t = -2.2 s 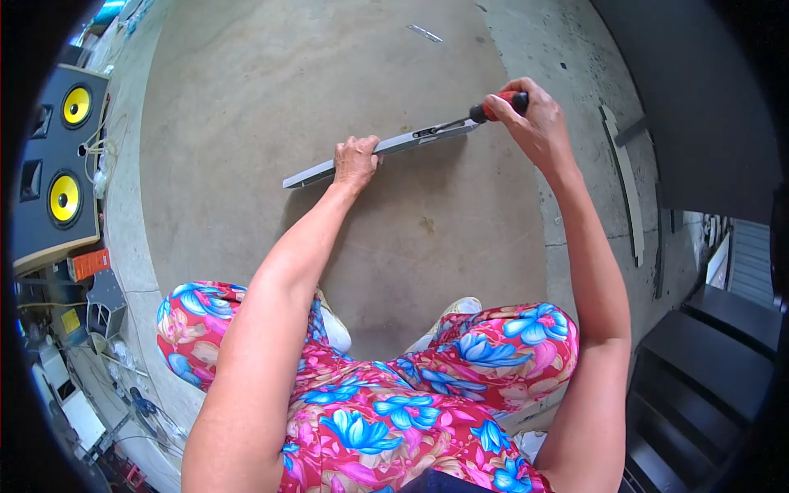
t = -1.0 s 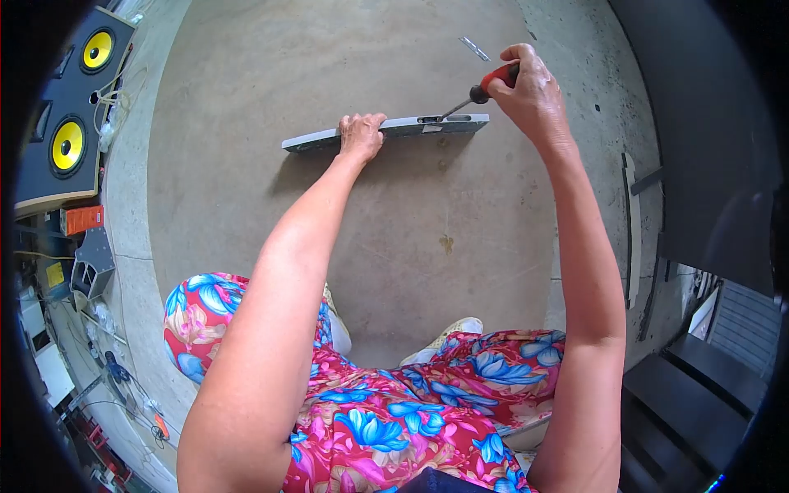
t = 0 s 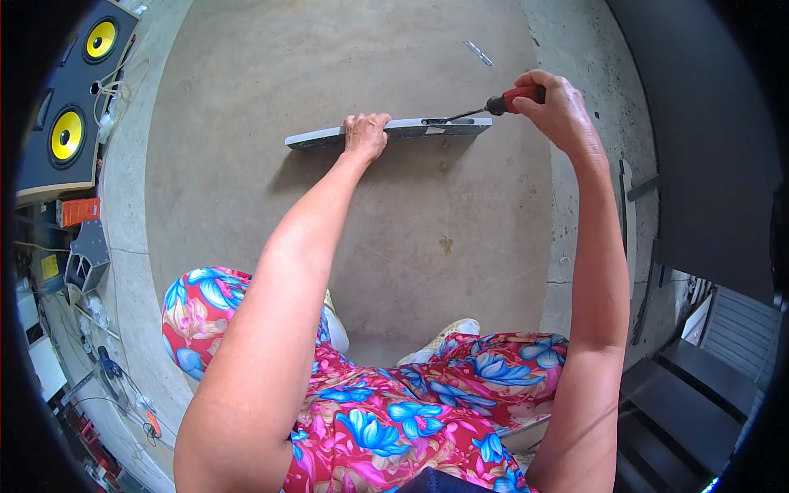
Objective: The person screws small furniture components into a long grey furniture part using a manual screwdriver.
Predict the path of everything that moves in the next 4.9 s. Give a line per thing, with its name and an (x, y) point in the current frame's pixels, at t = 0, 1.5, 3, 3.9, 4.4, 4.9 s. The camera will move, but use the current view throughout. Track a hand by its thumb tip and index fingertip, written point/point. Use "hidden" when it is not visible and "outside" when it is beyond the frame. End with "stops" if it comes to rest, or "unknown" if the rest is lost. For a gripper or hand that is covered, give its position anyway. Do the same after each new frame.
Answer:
right hand: (518, 100)/(519, 91) (512, 101)/(514, 92) (514, 103)/(516, 93) (522, 96)/(532, 99) (510, 91)/(510, 77) (512, 93)/(518, 84)

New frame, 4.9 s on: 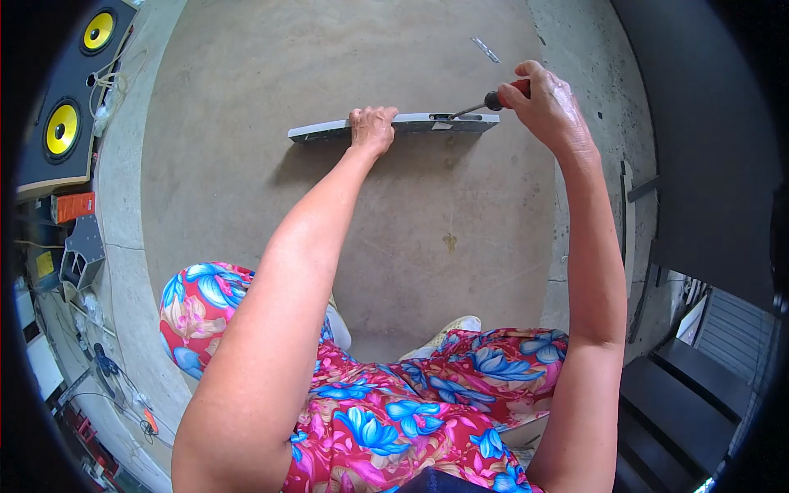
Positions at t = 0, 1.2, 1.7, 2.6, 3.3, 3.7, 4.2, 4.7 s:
red and black screwdriver: (497, 100) (501, 125) (527, 111) (551, 156) (552, 159) (551, 165) (525, 108) (482, 105)
small dark screw: hidden hidden (449, 96) (509, 139) (503, 151) (470, 167) stops
right hand: (514, 89)/(520, 81) (509, 126)/(528, 133) (538, 121)/(548, 114) (556, 159)/(566, 161) (561, 168)/(568, 159) (560, 167)/(564, 162) (542, 110)/(550, 103) (494, 99)/(505, 95)

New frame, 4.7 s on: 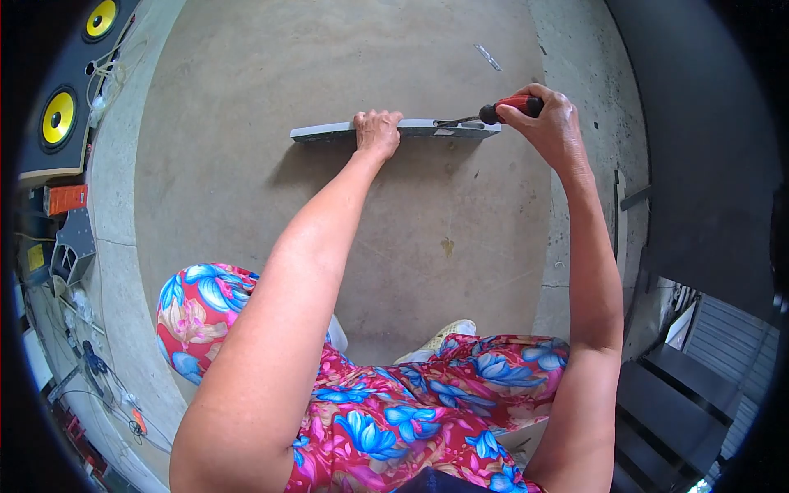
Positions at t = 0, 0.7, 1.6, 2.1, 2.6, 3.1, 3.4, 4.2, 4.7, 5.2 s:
red and black screwdriver: (492, 113) (489, 112) (491, 110) (484, 103) (480, 100) (482, 103) (483, 100) (485, 102) (489, 104) (491, 110)
right hand: (504, 108)/(514, 105) (500, 107)/(510, 105) (502, 104)/(512, 101) (499, 99)/(504, 80) (483, 89)/(508, 87) (490, 97)/(496, 83) (500, 89)/(506, 69) (503, 94)/(512, 78) (506, 98)/(513, 82) (511, 105)/(518, 86)

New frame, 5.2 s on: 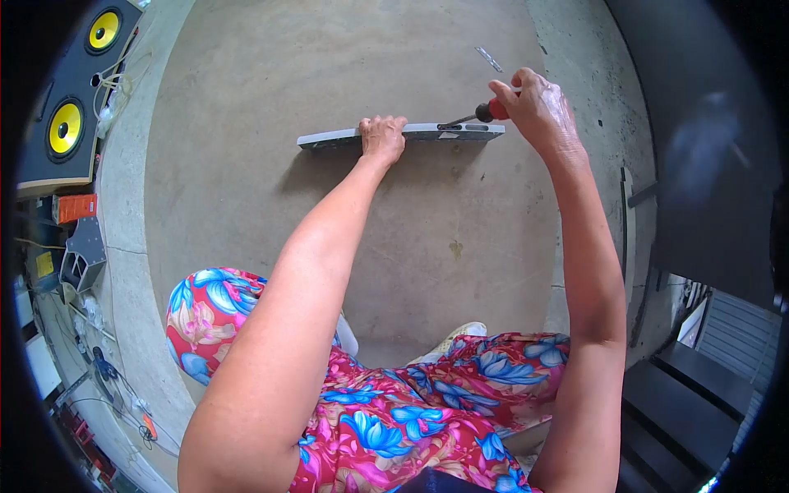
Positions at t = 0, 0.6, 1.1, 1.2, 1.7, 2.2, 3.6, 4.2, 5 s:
right hand: (506, 105)/(513, 87) (499, 86)/(503, 66) (506, 98)/(513, 91) (503, 98)/(513, 89) (505, 120)/(517, 123) (502, 137)/(509, 133) (494, 107)/(504, 124) (499, 123)/(511, 132) (497, 130)/(512, 126)

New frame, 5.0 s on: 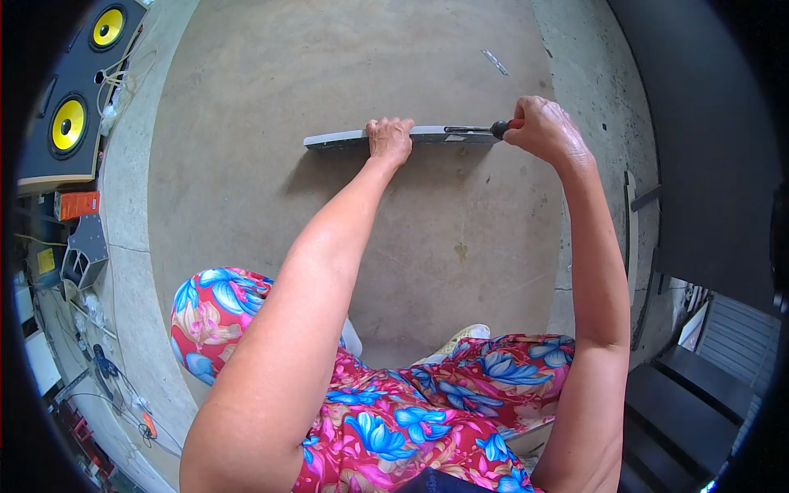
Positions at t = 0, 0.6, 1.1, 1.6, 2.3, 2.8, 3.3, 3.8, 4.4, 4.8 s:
right hand: (507, 133)/(522, 130) (513, 134)/(519, 127) (529, 134)/(533, 124) (518, 136)/(521, 128) (515, 137)/(520, 129) (516, 135)/(520, 125) (516, 136)/(519, 128) (516, 136)/(519, 128) (513, 134)/(522, 135) (508, 122)/(517, 121)

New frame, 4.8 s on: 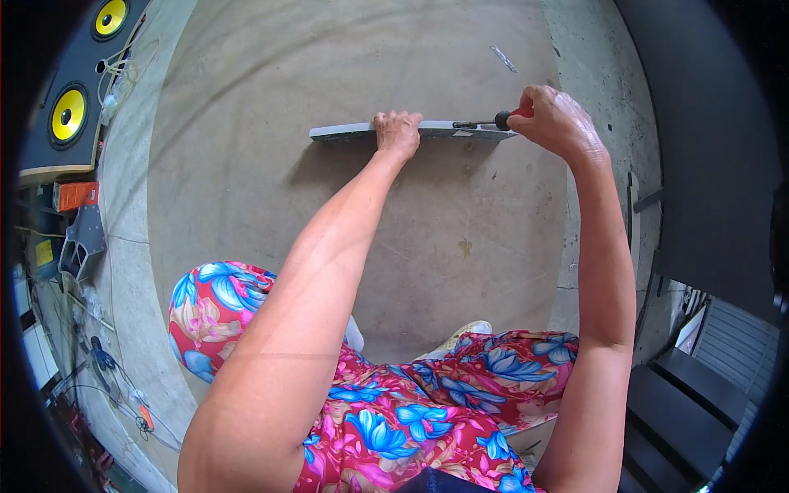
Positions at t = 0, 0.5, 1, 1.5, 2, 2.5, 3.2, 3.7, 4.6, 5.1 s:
red and black screwdriver: (504, 120) (503, 115) (506, 113) (504, 113) (502, 110) stops
right hand: (517, 118)/(526, 118) (515, 110)/(527, 120) (521, 113)/(530, 112) (514, 110)/(525, 109) (519, 104)/(525, 100) (510, 96)/(519, 94) (502, 96)/(516, 100) (512, 99)/(520, 96) stops

